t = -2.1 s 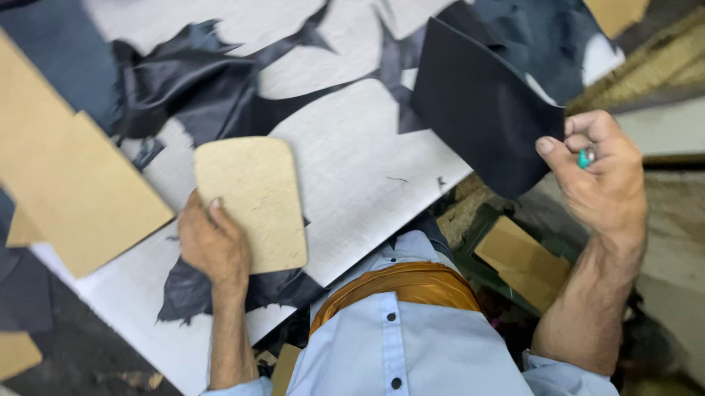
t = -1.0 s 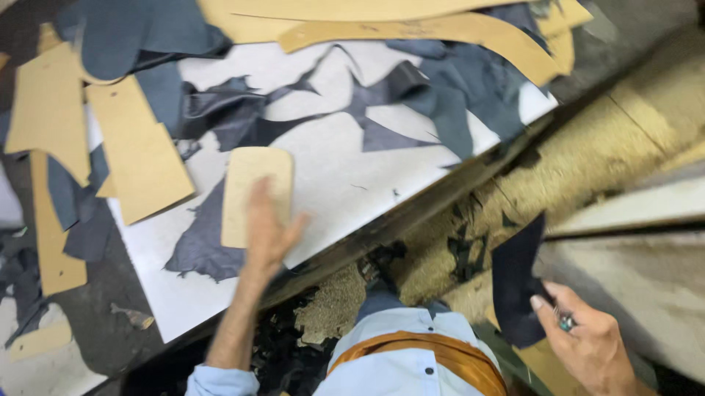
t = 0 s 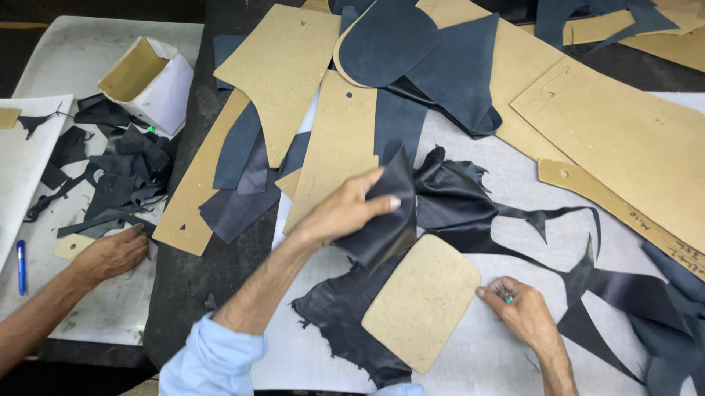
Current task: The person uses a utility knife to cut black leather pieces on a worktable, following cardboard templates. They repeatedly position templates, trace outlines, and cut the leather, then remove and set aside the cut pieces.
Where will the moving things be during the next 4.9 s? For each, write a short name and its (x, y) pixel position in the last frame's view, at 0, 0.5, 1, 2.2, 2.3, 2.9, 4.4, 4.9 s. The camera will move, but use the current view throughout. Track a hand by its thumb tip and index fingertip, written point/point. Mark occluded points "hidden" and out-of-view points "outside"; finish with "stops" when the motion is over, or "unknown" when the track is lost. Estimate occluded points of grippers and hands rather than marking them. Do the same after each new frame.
cut black leather panel: (380, 215) (386, 42) hidden hidden hidden hidden hidden hidden
rounded pale cardboard template: (421, 303) (421, 303) (427, 301) (670, 227) stops
teal utility knife: (508, 298) (503, 314) (496, 311) (566, 365) (560, 368) (591, 389) (684, 293) (680, 283)
large ragged black leather remnant: (452, 209) (452, 209) (452, 209) (436, 243) (435, 240) (473, 277) (482, 266) (463, 247)
blue-grey leather scrap: (674, 330) (674, 330) (674, 330) (674, 330) (674, 330) (674, 330) (704, 370) outside
left hand: (389, 206)/(395, 182) (345, 75)/(337, 33) (415, 356)/(392, 305) (380, 356)/(379, 349) (387, 355)/(386, 349) (481, 259)/(455, 232) (460, 320)/(461, 305) (423, 258)/(408, 204)
right hand: (479, 293)/(489, 301) (475, 302)/(483, 313) (474, 307)/(490, 275) (538, 357)/(536, 336) (534, 360)/(530, 339) (557, 375)/(583, 352) (661, 289)/(683, 294) (664, 271)/(675, 267)

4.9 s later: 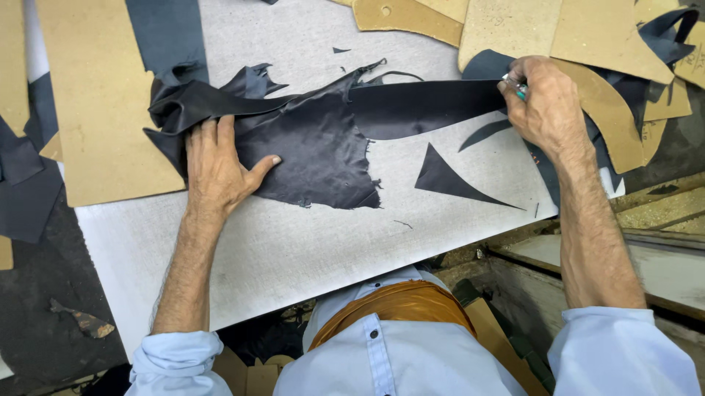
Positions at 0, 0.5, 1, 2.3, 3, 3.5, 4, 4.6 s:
teal utility knife: (519, 90) (516, 116) (455, 189) (496, 188) (651, 180) (644, 149) (704, 125) outside
large ragged black leather remnant: (314, 137) (258, 127) (202, 135) (244, 190) (238, 200) stops
large cardboard pattern with pointed tip: (606, 33) (606, 33) (606, 33) (606, 33) (606, 33) (606, 33) (606, 33) outside
angular cardboard template: hidden hidden hidden (669, 101) (669, 101) (669, 101) (669, 101) (684, 71)
notched cardboard template with writing: hidden hidden hidden (692, 57) (692, 57) (692, 57) (692, 57) (704, 11)
left hand: (278, 165)/(229, 113) (158, 116)/(150, 124) (263, 182)/(262, 149) (249, 196)/(236, 179) (438, 266)/(430, 208) (567, 195)/(586, 147) (595, 121)/(636, 66) outside
right hand: (504, 83)/(513, 75) (493, 120)/(493, 118) (431, 200)/(440, 183) (478, 187)/(487, 179) (641, 153)/(656, 149) (621, 132)/(639, 135) (687, 99)/(699, 101) (699, 61)/(701, 49)

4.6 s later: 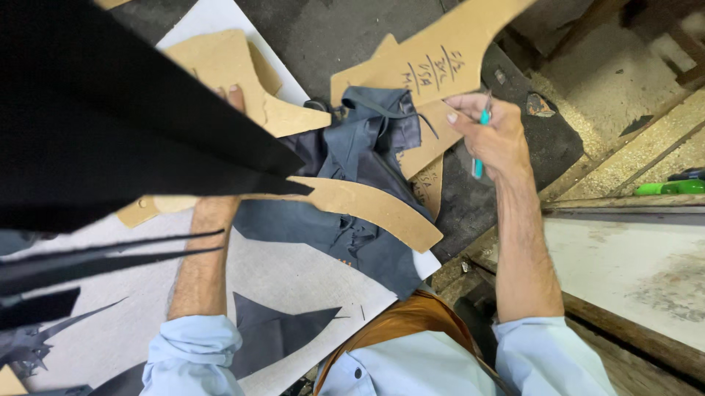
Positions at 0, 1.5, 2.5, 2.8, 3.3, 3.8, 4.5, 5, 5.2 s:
rounded pale cardboard template: hidden (214, 185) (257, 79) (216, 41) (216, 41) (216, 41) hidden hidden hidden
teal utility knife: (483, 132) (359, 204) (359, 82) (283, 5) (204, 123) (211, 123) (221, 122) (339, 246) (331, 312)
large ragged black leather remnant: (138, 379) (138, 379) (138, 379) (138, 379) (138, 379) (138, 379) outside outside outside
long curved cardboard collar template: (319, 192) (319, 192) (262, 204) (271, 202) (254, 229) (151, 227) (91, 287) stops
rectangular cardboard template with hole: hidden hidden hidden (202, 137) (225, 162) (223, 164) (221, 166) (234, 221) (262, 316)
large cardboard pattern with pointed tip: (226, 77) outside outside outside outside outside hidden hidden hidden
angular cardboard template: (432, 137) (312, 185) (334, 124) (220, 30) hidden hidden hidden hidden hidden
notched cardboard template with writing: (441, 61) hidden hidden (292, 84) (292, 84) (292, 84) hidden hidden hidden
left hand: (247, 132)/(233, 83) (277, 216)/(281, 182) (177, 242)/(156, 224) (198, 221)/(156, 184) (164, 285)/(170, 283) (81, 302)/(88, 301) (346, 346)/(290, 314) (182, 381)/(129, 381) (156, 392)/(124, 385)
right hand: (448, 117)/(448, 103) (338, 213)/(332, 202) (335, 101)/(333, 81) (268, 48)/(256, 24) (211, 153)/(194, 119) unknown

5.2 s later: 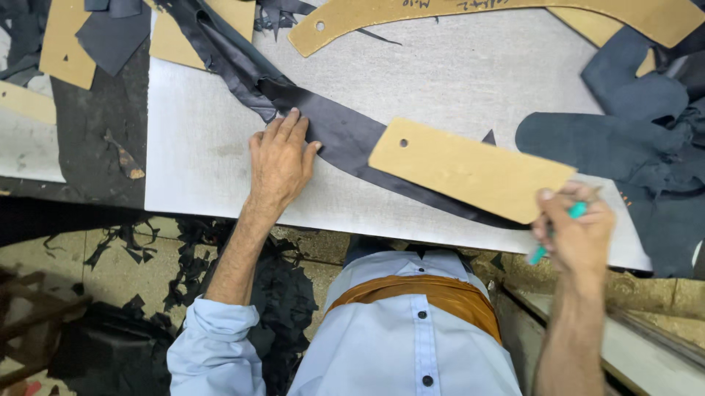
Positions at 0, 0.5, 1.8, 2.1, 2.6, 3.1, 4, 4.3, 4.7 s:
teal utility knife: (564, 222) (471, 254) (549, 248) (614, 220) (534, 232) (599, 267) (577, 210) (447, 239) (517, 223)
large ragged black leather remnant: (281, 99) (281, 99) (281, 99) (281, 99) (282, 102) (302, 103) (284, 73) (300, 87) (341, 117)
rectangular cardboard template with hole: (471, 171) (406, 172) (492, 157) (602, 108) (582, 49) stops
left hand: (321, 147)/(305, 116) (334, 177)/(339, 144) (337, 179)/(338, 154) (346, 178)/(347, 154) (323, 158)/(324, 136) (289, 109)/(290, 97) (350, 167)/(357, 168) (377, 223)/(389, 219) (326, 145)/(325, 121)
right hand: (553, 187)/(561, 186) (469, 235)/(480, 218) (544, 214)/(533, 216) (633, 180)/(622, 186) (499, 220)/(520, 224) (580, 244)/(594, 249) (550, 175)/(564, 170) (441, 202)/(426, 204) (480, 217)/(488, 207)

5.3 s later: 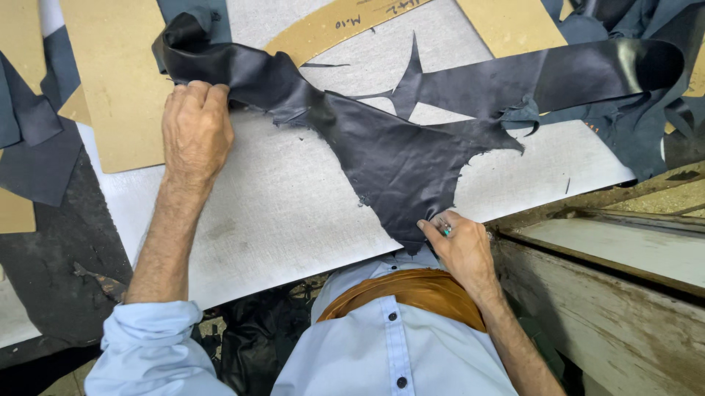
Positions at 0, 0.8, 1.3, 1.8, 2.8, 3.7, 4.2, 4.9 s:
teal utility knife: (445, 230) (439, 224) (421, 198) (399, 108) hidden (459, 195) (563, 45) outside
large ragged black leather remnant: (369, 137) (366, 170) (348, 131) (339, 129) (531, 138) (418, 138) (421, 131) (421, 131)
rectangular cardboard template with hole: (512, 24) (512, 24) (512, 24) (512, 24) (512, 24) (512, 24) (512, 24) outside
left hand: (224, 103)/(222, 90) (255, 166)/(244, 144) (199, 66)/(197, 63) (358, 217)/(318, 207) (383, 150)/(375, 118) (422, 216)/(379, 154) (353, 194)/(293, 162) (346, 219)/(281, 205)
right hand: (423, 228)/(436, 232) (420, 214)/(430, 189) (402, 189)/(413, 161) (373, 109)/(383, 74) (675, 60)/outside (440, 183)/(447, 158) (540, 36)/(570, 3) outside

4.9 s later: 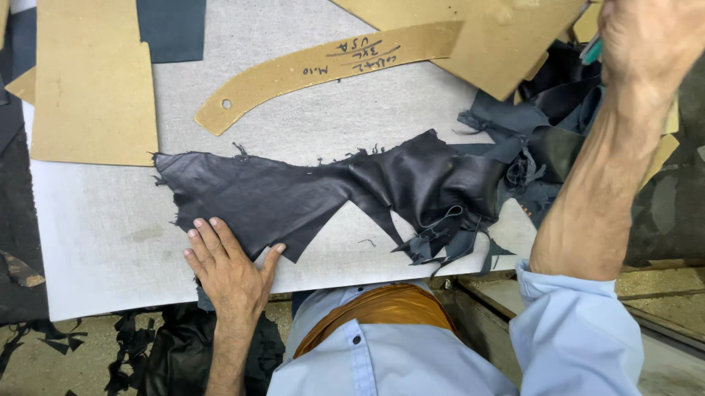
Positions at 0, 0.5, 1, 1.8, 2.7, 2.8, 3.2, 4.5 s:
teal utility knife: (593, 49) (401, 237) (392, 235) (373, 251) (382, 236) (375, 237) (367, 236) (595, 293)
rectangular cardboard template with hole: (518, 38) (349, 191) (300, 261) (273, 215) (274, 208) (270, 208) (267, 202) (690, 232)
left hand: (281, 248)/(217, 223) (237, 256)/(220, 235) (225, 259)/(240, 263) (216, 244)/(195, 223) (217, 239)/(196, 217) (217, 239)/(194, 217) (217, 240)/(193, 217) (345, 240)/(317, 182)
right hand: outside (396, 199)/(413, 193) (382, 236)/(365, 235) (362, 246)/(355, 225) (358, 228)/(361, 207) (356, 228)/(354, 210) (358, 234)/(345, 213) (633, 270)/(627, 268)

